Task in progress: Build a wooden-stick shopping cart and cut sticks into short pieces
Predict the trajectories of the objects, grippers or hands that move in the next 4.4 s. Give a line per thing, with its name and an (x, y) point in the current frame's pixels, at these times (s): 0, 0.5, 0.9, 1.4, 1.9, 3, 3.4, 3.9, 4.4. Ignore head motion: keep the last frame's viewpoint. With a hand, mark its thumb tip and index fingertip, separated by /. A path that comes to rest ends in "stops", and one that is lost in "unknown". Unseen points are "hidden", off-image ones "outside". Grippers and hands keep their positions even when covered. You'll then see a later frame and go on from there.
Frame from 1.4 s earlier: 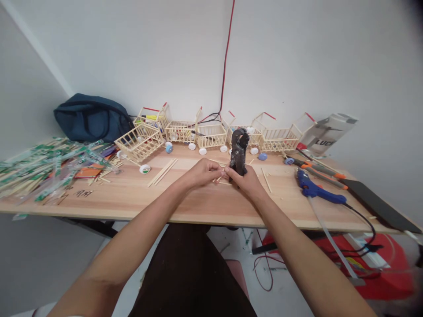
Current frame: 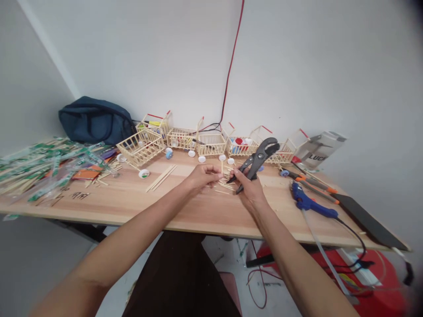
dark gray cutting pliers: (256, 161) (248, 160) (246, 162) (241, 163) (241, 162) (277, 145) (256, 147) (272, 151) (280, 153)
short wooden stick: (221, 167) (220, 165) (217, 167) (217, 169) (220, 168) hidden hidden hidden (203, 179)
left hand: (227, 175)/(219, 173) (232, 170)/(225, 172) (228, 170)/(221, 175) (229, 173)/(220, 178) (227, 170)/(220, 177) (198, 179)/(196, 179) (228, 183)/(230, 174) (216, 167)/(217, 170) (198, 231)/(204, 230)
right hand: (234, 170)/(235, 170) (229, 173)/(228, 173) (225, 179)/(224, 178) (223, 180)/(222, 182) (224, 178)/(225, 183) (263, 143)/(261, 149) (244, 152)/(240, 156) (262, 147)/(259, 154) (270, 148)/(267, 155)

